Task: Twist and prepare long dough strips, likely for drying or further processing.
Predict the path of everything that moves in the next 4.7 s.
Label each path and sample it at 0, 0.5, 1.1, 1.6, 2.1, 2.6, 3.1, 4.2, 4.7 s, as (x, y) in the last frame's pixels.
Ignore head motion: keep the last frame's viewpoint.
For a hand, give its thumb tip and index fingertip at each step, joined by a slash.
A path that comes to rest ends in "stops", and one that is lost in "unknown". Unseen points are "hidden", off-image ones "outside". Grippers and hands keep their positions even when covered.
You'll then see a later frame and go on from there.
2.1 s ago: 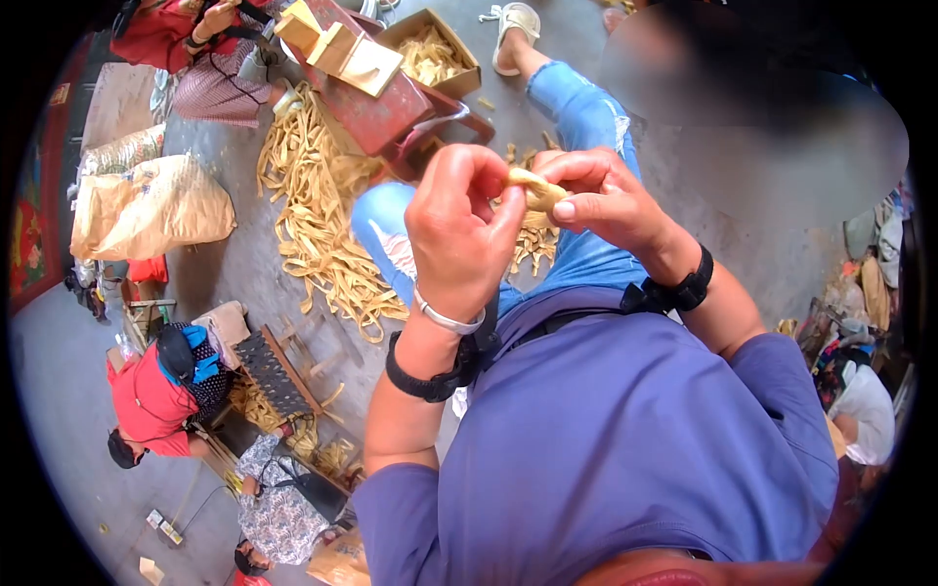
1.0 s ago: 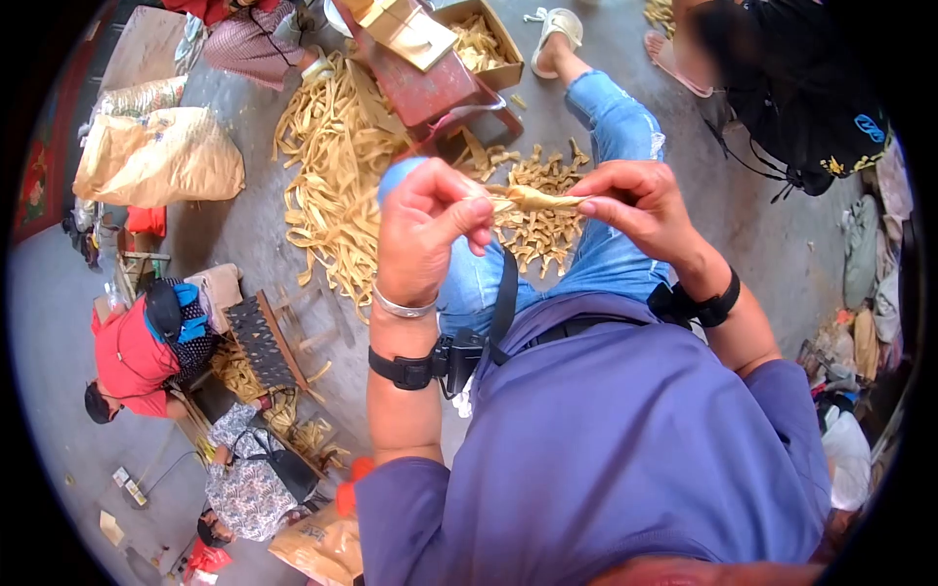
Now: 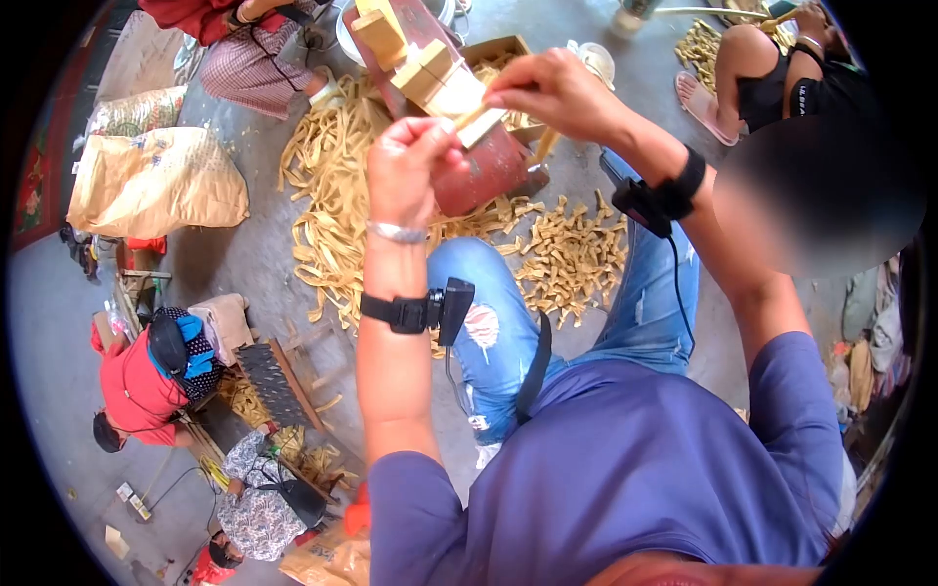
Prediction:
long yellow dough strip: (473, 116) (506, 43) (771, 340) (698, 334) (630, 332) (646, 365) (643, 343) (614, 356) (609, 331)
left hand: (442, 124)/(446, 124) (468, 133)/(486, 141) (743, 373)/(737, 359) (666, 353)/(657, 355) (624, 340)/(620, 351) (644, 369)/(648, 374) (631, 341)/(627, 341) (566, 357)/(554, 360) (601, 351)/(597, 322)
right hand: (493, 100)/(490, 92) (513, 45)/(507, 49) (789, 332)/(771, 317) (728, 314)/(699, 316) (643, 341)/(637, 325) (650, 355)/(642, 363) (644, 354)/(638, 346) (651, 361)/(647, 348) (636, 327)/(633, 310)

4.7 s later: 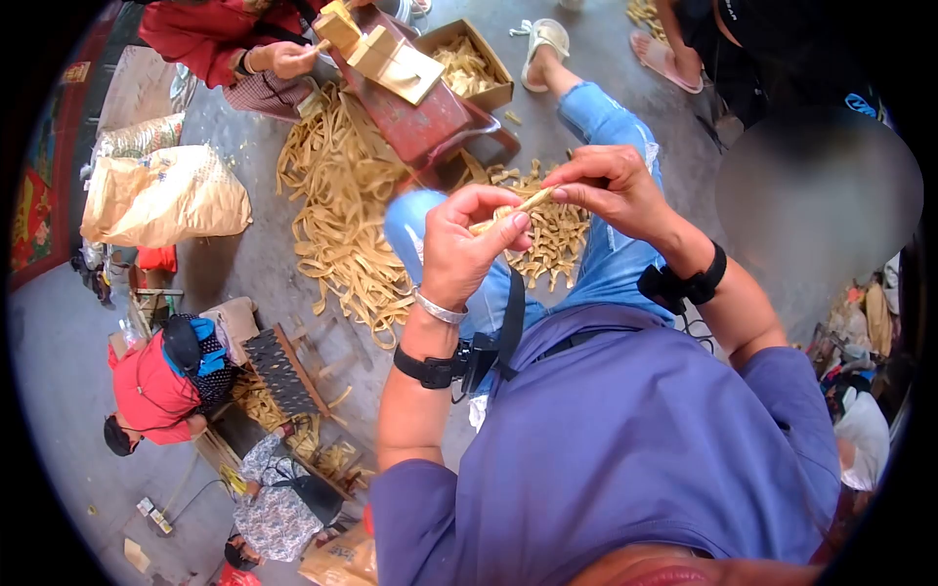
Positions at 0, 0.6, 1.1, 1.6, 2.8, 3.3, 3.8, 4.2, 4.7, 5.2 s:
long yellow dough strip: (531, 202) (481, 152) (453, 106) (394, 58) (669, 197) (593, 243) (572, 233) (522, 209) (481, 164) (425, 102)
left hand: (523, 218)/(519, 198) (449, 154)/(457, 175) (432, 119)/(432, 112) (377, 71)/(381, 71) (645, 225)/(653, 212) (573, 234)/(577, 224) (558, 237)/(545, 238) (487, 220)/(479, 199) (506, 185)/(495, 151) (421, 121)/(413, 106)
right hand: (558, 197)/(550, 180) (501, 155)/(507, 151) (466, 115)/(457, 100) (410, 37)/(406, 35) (694, 171)/(682, 150) (609, 240)/(592, 245) (582, 223)/(566, 213) (576, 216)/(570, 209) (514, 165)/(511, 154) (454, 87)/(447, 79)

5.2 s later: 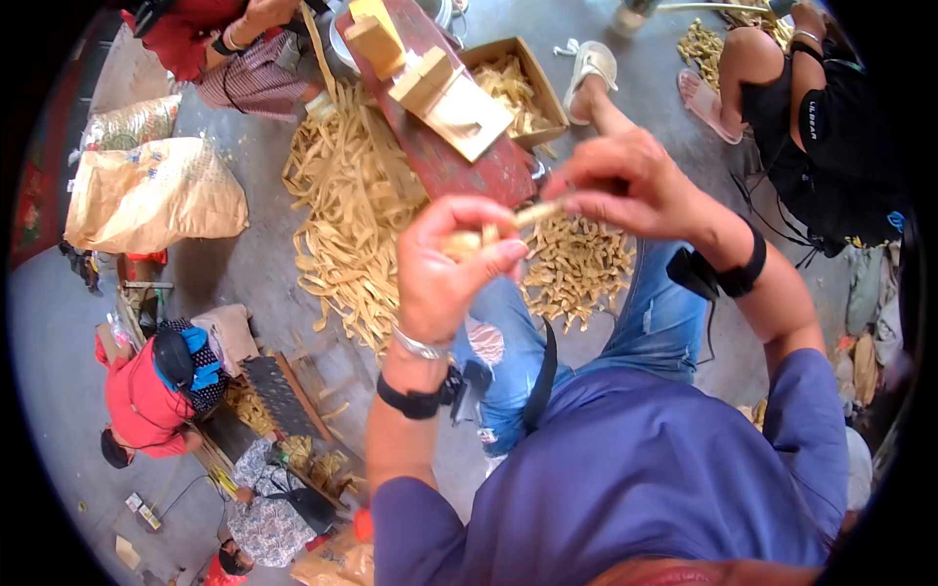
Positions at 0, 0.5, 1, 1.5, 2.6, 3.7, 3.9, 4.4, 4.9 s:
long yellow dough strip: (525, 218) (494, 192) (498, 167) (487, 60) (672, 380) (617, 317) (568, 253) (511, 206) (466, 115)
left hand: (516, 245)/(505, 217) (448, 178)/(437, 168) (478, 176)/(479, 169) (447, 128)/(456, 135) (645, 371)/(645, 395) (604, 343)/(600, 315) (573, 290)/(559, 242) (436, 188)/(443, 190) (440, 125)/(441, 125)
right hand: (568, 209)/(558, 190) (538, 195)/(538, 193) (523, 159)/(513, 142) (494, 54)/(495, 59) (686, 352)/(673, 359) (637, 311)/(640, 301) (614, 255)/(608, 228) (555, 205)/(555, 197) (484, 96)/(483, 90)

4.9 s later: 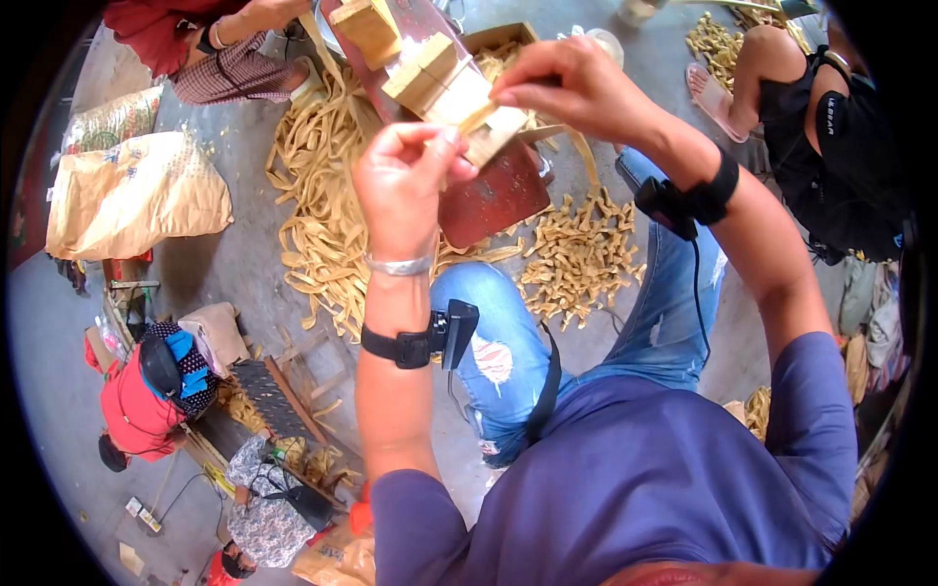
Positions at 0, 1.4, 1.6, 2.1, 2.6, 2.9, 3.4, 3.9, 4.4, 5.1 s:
long yellow dough strip: (478, 117) (709, 413) (687, 429) (714, 439) (663, 434) (600, 299) (527, 256) (514, 267) (503, 194) (509, 46)
left hand: (446, 129)/(447, 128) (700, 428)/(709, 447) (681, 423)/(680, 440) (696, 440)/(684, 441) (679, 445)/(689, 431) (568, 330)/(561, 306) (501, 241)/(506, 271) (456, 245)/(475, 257) (525, 197)/(513, 175) (461, 150)/(471, 154)
right hand: (501, 96)/(498, 88) (713, 397)/(703, 389) (701, 422)/(686, 415) (722, 460)/(732, 413) (689, 428)/(685, 408) (655, 276)/(647, 257) (522, 288)/(501, 236) (552, 269)/(544, 244) (549, 188)/(541, 165) (520, 46)/(523, 48)

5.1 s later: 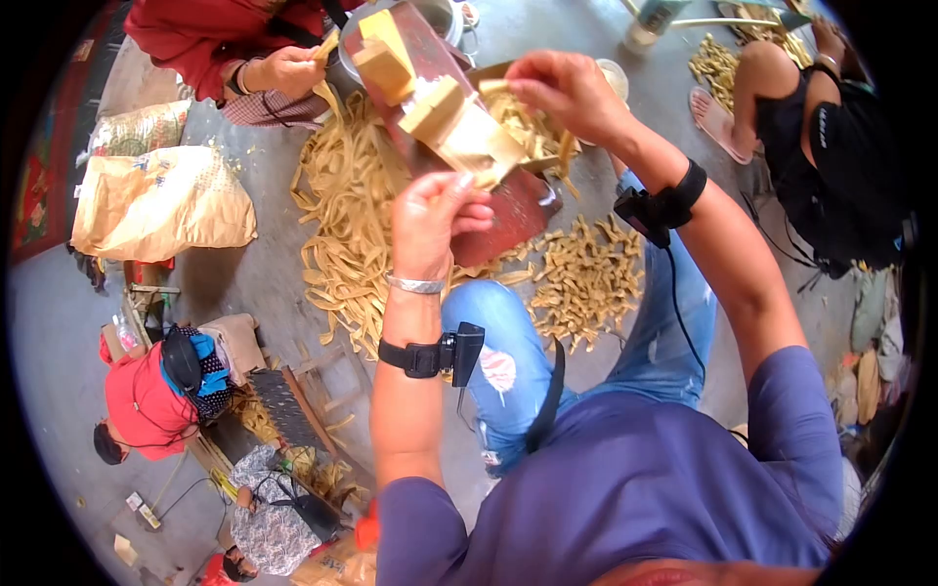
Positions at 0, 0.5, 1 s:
long yellow dough strip: (506, 88) (656, 343) (671, 400)
left hand: (465, 181)/(475, 184) (642, 306)/(650, 303) (655, 440)/(658, 447)
right hand: (515, 87)/(518, 89) (682, 371)/(674, 353) (676, 393)/(666, 374)

